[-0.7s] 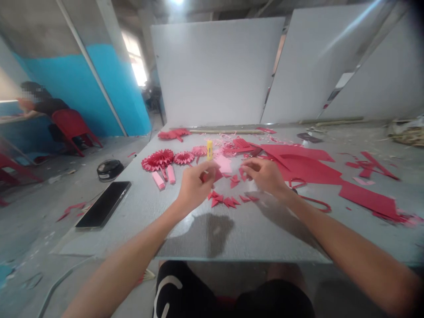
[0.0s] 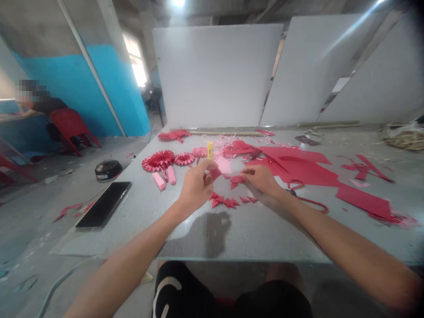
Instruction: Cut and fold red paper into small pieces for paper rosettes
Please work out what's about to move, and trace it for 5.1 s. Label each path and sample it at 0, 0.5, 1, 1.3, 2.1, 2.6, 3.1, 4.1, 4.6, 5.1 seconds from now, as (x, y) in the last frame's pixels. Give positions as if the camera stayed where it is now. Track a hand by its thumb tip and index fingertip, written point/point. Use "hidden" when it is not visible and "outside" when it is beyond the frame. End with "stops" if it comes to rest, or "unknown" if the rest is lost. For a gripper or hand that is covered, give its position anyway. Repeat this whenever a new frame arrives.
red paper strip: (213, 175) (212, 176) (212, 191) (214, 195) (222, 173) (209, 169) (208, 169) (210, 171) (210, 172) (212, 173)
left hand: (208, 180)/(217, 172) (207, 180)/(216, 172) (224, 182)/(221, 172) (227, 185)/(226, 177) (230, 180)/(227, 165) (230, 179)/(230, 178) (233, 181)/(228, 179) (233, 181)/(228, 174) (233, 182)/(228, 174) (234, 184)/(231, 173)
right hand: (242, 174)/(240, 177) (245, 172)/(242, 174) (236, 181)/(231, 165) (234, 187)/(226, 185) (239, 180)/(235, 177) (237, 182)/(233, 181) (232, 183)/(233, 179) (235, 180)/(234, 184) (234, 179)/(234, 187) (233, 181)/(232, 188)

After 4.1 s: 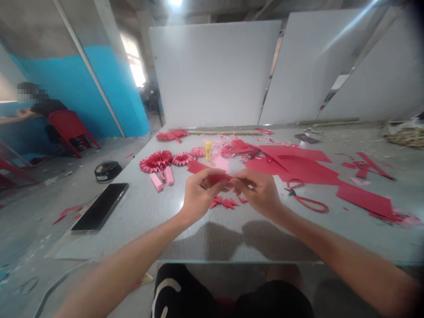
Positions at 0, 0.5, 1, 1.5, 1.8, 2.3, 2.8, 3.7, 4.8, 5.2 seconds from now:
red paper strip: (207, 171) (208, 173) (209, 174) (211, 174) (214, 174) (218, 166) (211, 164) (207, 174) (220, 170) (221, 164)
left hand: (230, 181)/(225, 174) (231, 183)/(226, 174) (231, 185)/(229, 173) (227, 184)/(228, 171) (229, 185)/(225, 165) (228, 182)/(224, 164) (227, 180)/(218, 164) (229, 181)/(218, 172) (230, 186)/(224, 172) (232, 184)/(227, 182)
right hand: (232, 180)/(231, 185) (232, 180)/(232, 188) (231, 182)/(230, 189) (233, 179)/(230, 189) (235, 181)/(227, 173) (236, 183)/(229, 183) (232, 185)/(228, 179) (232, 181)/(230, 182) (233, 186)/(224, 185) (232, 183)/(229, 182)

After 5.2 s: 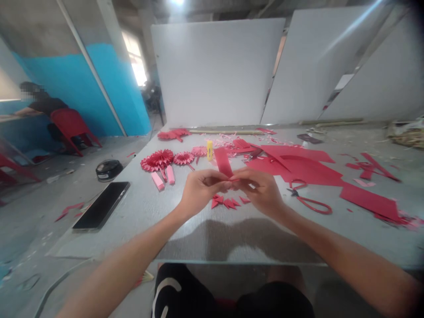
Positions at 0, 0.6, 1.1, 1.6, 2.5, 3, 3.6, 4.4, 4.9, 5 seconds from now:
red paper strip: (223, 163) (223, 164) (222, 167) (227, 167) (224, 168) (223, 172) (225, 172) (222, 173) (234, 159) (235, 158)
left hand: (234, 184)/(229, 182) (232, 183)/(229, 179) (231, 185)/(229, 177) (230, 187)/(226, 169) (226, 187)/(225, 174) (228, 188)/(227, 178) (228, 191)/(224, 176) (223, 193)/(227, 180) (212, 185)/(219, 176) (213, 185)/(219, 176)
right hand: (235, 182)/(231, 182) (233, 181)/(238, 175) (233, 180)/(232, 175) (230, 178)/(230, 181) (229, 183)/(226, 181) (231, 187)/(233, 175) (233, 188)/(226, 171) (229, 188)/(226, 191) (237, 174)/(239, 180) (237, 174)/(241, 180)

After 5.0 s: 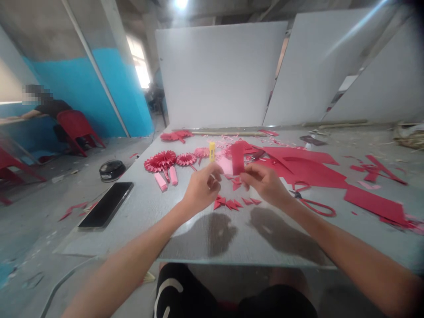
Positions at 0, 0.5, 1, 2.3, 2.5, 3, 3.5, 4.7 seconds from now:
red paper strip: (238, 160) (226, 168) (229, 165) (232, 182) (233, 183) (235, 187) (235, 190) (235, 195)
left hand: (215, 186)/(222, 177) (227, 184)/(234, 175) (234, 185)/(236, 177) (230, 186)/(240, 183) (230, 185)/(236, 182) (231, 182)/(234, 184) (233, 182)/(233, 182) (235, 183)/(234, 185)
right hand: (240, 175)/(243, 181) (236, 184)/(235, 167) (236, 184)/(238, 182) (237, 186)/(236, 183) (238, 183)/(239, 183) (240, 182)/(238, 182) (237, 184)/(235, 177) (238, 182)/(234, 181)

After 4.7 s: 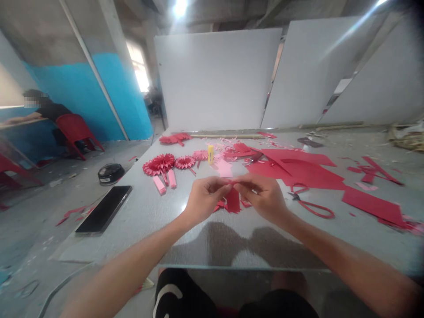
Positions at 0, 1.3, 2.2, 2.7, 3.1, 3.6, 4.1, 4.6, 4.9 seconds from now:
red paper strip: (233, 198) (230, 196) (225, 195) (226, 196) (223, 195) (229, 198) (237, 188) (224, 186) (223, 186)
left hand: (233, 186)/(232, 187) (233, 183)/(231, 193) (231, 187)/(227, 177) (229, 190)/(231, 187) (224, 181)/(224, 182) (228, 189)/(231, 189) (214, 176)/(214, 179) (230, 185)/(234, 188) (228, 186)/(227, 171)
right hand: (235, 185)/(232, 184) (238, 187)/(235, 191) (236, 186)/(233, 187) (236, 186)/(234, 189) (241, 184)/(237, 184) (238, 189)/(232, 191) (246, 179)/(247, 186) (238, 184)/(232, 183) (233, 193)/(227, 180)

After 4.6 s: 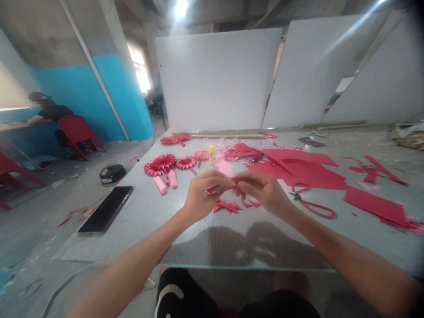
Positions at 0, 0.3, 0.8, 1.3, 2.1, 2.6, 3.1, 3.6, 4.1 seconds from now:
red paper strip: (225, 186) (224, 186) (219, 189) (220, 192) (216, 188) (215, 181) (223, 185) (226, 185) (217, 175)
left hand: (232, 185)/(235, 188) (230, 186)/(228, 171) (229, 190)/(232, 190) (234, 194)/(232, 200) (229, 186)/(229, 184) (221, 179)/(222, 172) (226, 180)/(223, 172) (230, 179)/(227, 174) (234, 186)/(231, 186)
right hand: (239, 184)/(233, 183) (234, 193)/(228, 181) (234, 188)/(234, 190) (234, 192)/(233, 196) (240, 176)/(241, 173) (244, 178)/(241, 176) (244, 175)/(239, 168) (239, 184)/(234, 184) (237, 185)/(232, 184)

